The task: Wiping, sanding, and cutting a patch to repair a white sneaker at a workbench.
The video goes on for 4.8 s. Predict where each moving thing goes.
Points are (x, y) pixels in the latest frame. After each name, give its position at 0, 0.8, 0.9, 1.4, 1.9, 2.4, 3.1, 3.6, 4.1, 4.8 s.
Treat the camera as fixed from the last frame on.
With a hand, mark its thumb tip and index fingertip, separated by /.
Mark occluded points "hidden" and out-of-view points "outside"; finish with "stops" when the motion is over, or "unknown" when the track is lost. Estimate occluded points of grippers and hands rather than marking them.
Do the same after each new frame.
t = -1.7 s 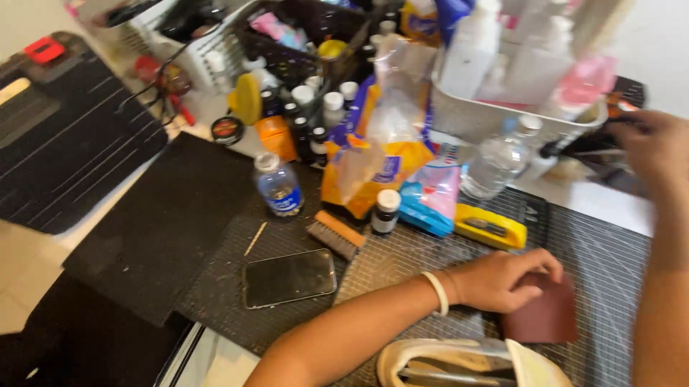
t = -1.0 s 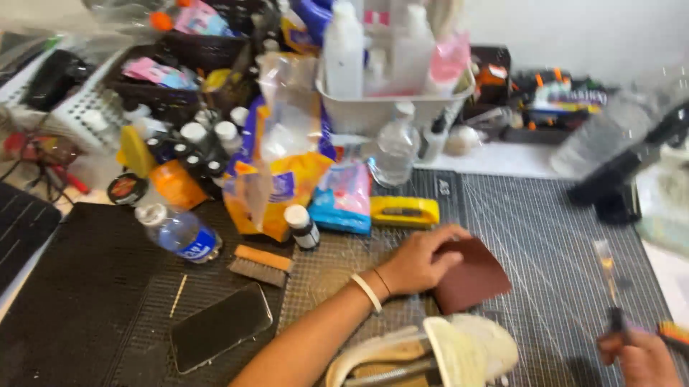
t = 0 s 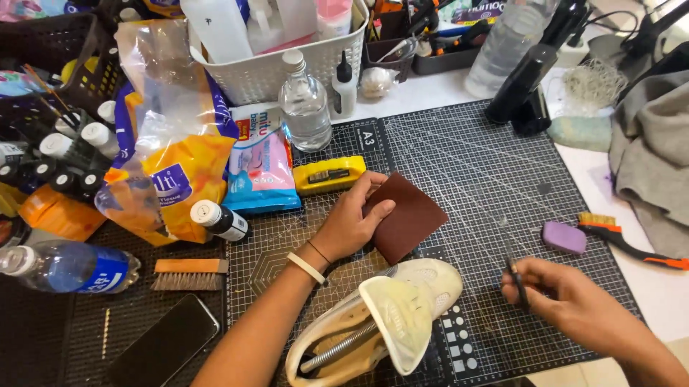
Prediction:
black-handled scissors: (515, 274) (449, 255) (448, 253) (441, 251) (433, 239) (426, 234) (421, 224) (417, 223) stops
maroon sandpaper sheet: (407, 217) (399, 216) (398, 215) (397, 216) (392, 217) (385, 221) (379, 223) (380, 233) (376, 238) (375, 240)
left hand: (392, 203)/(392, 187) (386, 203)/(384, 187) (385, 203)/(383, 185) (388, 206)/(391, 174) (382, 207)/(375, 156) (382, 212)/(360, 151) (378, 213)/(356, 153) (381, 217)/(358, 159) (381, 219)/(361, 161) (382, 217)/(396, 198)
right hand: (504, 298)/(495, 295) (443, 273)/(475, 287) (443, 271)/(473, 290) (434, 267)/(461, 290) (428, 255)/(445, 275) (415, 252)/(430, 270) (409, 240)/(425, 255) (405, 239)/(421, 255) (409, 242)/(425, 251) (414, 245)/(434, 251)

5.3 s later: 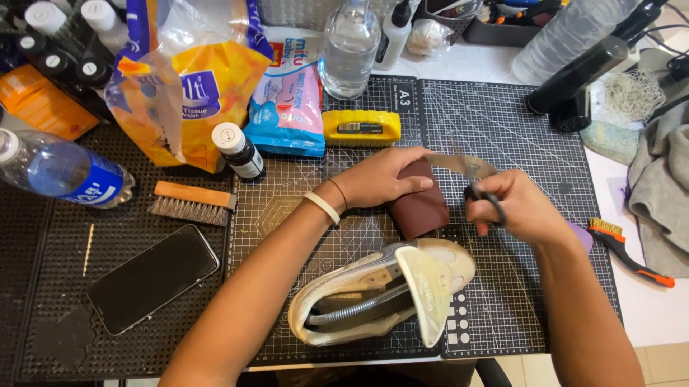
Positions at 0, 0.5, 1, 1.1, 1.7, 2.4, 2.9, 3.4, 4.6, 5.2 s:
black-handled scissors: (476, 191) (553, 143) (537, 148) (526, 149) (509, 143) (529, 134) (498, 188) (472, 196) (517, 189) (511, 191)
maroon sandpaper sheet: (419, 203) (447, 214) outside outside outside outside outside outside outside hidden
maroon sandpaper strip: (461, 163) (461, 163) (461, 163) (461, 163) (461, 163) (464, 188) (440, 134) (456, 164) (466, 177) (497, 204)
left hand: (433, 183)/(443, 159) (458, 203)/(470, 145) outside outside outside (516, 198)/(504, 168) (474, 155)/(470, 142) (471, 178)/(474, 174) (532, 197)/(536, 187) (581, 251)/(564, 207)
right hand: (463, 211)/(473, 220) (563, 150)/(577, 151) (588, 141)/(596, 142) (579, 137)/(589, 135) (561, 135)/(578, 132) (597, 150)/(596, 137) (534, 212)/(536, 215) (484, 218)/(505, 232) (578, 212)/(572, 220) (594, 292)/(592, 230)

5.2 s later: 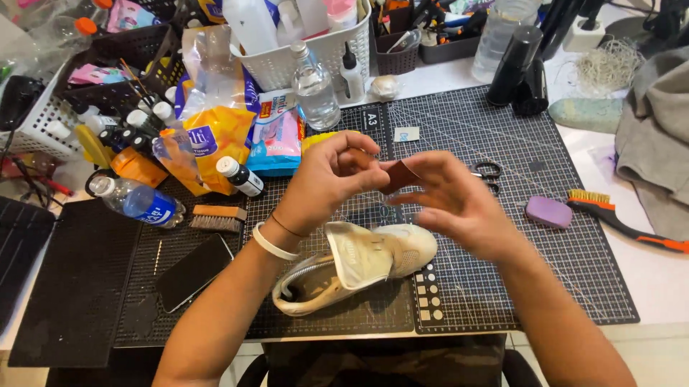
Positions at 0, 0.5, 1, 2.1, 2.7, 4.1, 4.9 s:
maroon sandpaper strip: (399, 175) (463, 256) (455, 263) (410, 245) (422, 237) hidden hidden
white sneaker with shoe tree: (354, 266) (370, 290) (389, 308) (395, 307) stops
left hand: (388, 180)/(379, 154) (404, 325)/(375, 244) (404, 327)/(383, 258) (408, 310)/(374, 260) stops
right hand: (410, 211)/(406, 167) (478, 238)/(480, 244) (460, 265)/(454, 254) (416, 265)/(412, 247) (423, 255)/(420, 246) (413, 273)/(410, 255) (422, 248)/(418, 242)

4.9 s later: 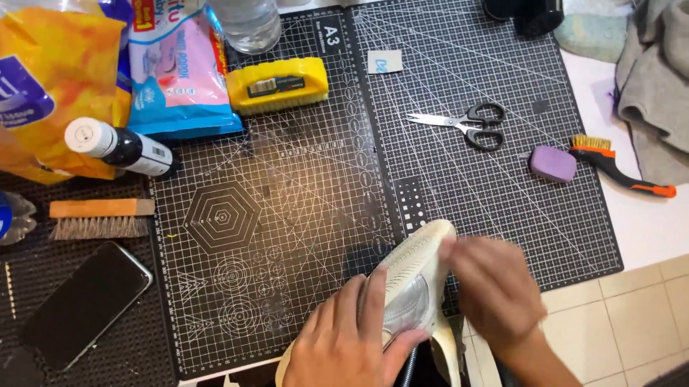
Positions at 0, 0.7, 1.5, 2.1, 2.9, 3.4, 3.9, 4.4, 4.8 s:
white sneaker with shoe tree: (396, 303) (396, 303) (396, 301) (398, 300) (396, 304) (366, 312) (359, 305) (355, 300) (355, 296)
left hand: (431, 331)/(378, 273) (432, 332)/(378, 273) (429, 333)/(377, 270) (432, 332)/(380, 273) (430, 335)/(377, 273) (386, 294)/(368, 269) (380, 277)/(367, 260) (379, 271)/(364, 261) (379, 266)/(359, 263)
right hand: (460, 261)/(448, 248) (466, 268)/(448, 254) (462, 248)/(453, 240) (460, 259)/(447, 248) (434, 292)/(432, 275) (458, 285)/(432, 263) (428, 285)/(417, 264) (424, 275)/(415, 257) (433, 266)/(425, 242)

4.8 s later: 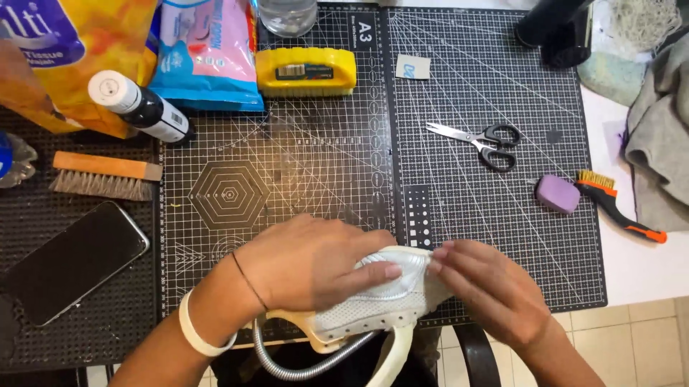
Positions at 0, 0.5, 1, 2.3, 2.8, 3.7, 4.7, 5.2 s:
white sneaker with shoe tree: (368, 297) (361, 293) (353, 290) (352, 292) (352, 289) (351, 289) (357, 291) (388, 311)
left hand: (400, 271)/(372, 264) (407, 261)/(378, 267) (404, 254)/(372, 263) (403, 257)/(367, 267) (402, 254)/(368, 263) (401, 254)/(369, 264) (406, 259)/(369, 267) (426, 345)/(451, 278)
right hand: (446, 278)/(442, 253) (436, 284)/(433, 267) (422, 273)/(430, 260) (439, 275)/(432, 261) (434, 273)/(435, 261) (432, 272)/(431, 259) (477, 258)/(458, 244) (513, 258)/(498, 256)

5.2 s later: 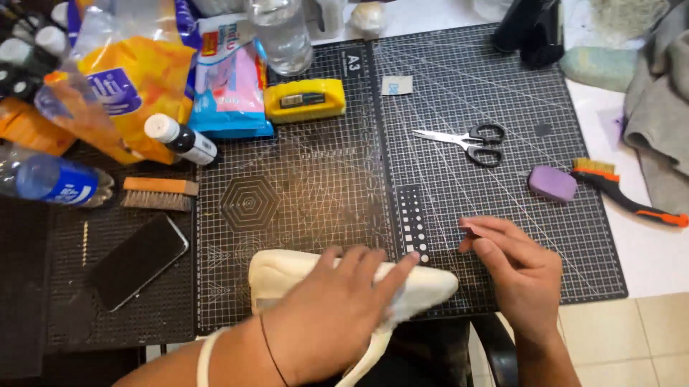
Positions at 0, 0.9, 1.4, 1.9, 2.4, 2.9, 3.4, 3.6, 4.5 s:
maroon sandpaper strip: (472, 231) (427, 239) (415, 242) (406, 248) hidden hidden hidden hidden hidden
white sneaker with shoe tree: (361, 288) (348, 277) (342, 274) stops
left hand: (396, 318)/(412, 258) (403, 294)/(377, 253) (400, 287)/(376, 248) (399, 289)/(375, 247) (397, 287)/(376, 247) (399, 291)/(376, 246) (399, 288)/(376, 245) stops
right hand: (475, 241)/(462, 240) (429, 251)/(417, 233) (427, 253)/(419, 234) (424, 252)/(410, 246) (412, 251)/(400, 248) (417, 252)/(405, 250) (411, 250)/(399, 250) (421, 248)/(415, 243) (418, 240)/(409, 230)

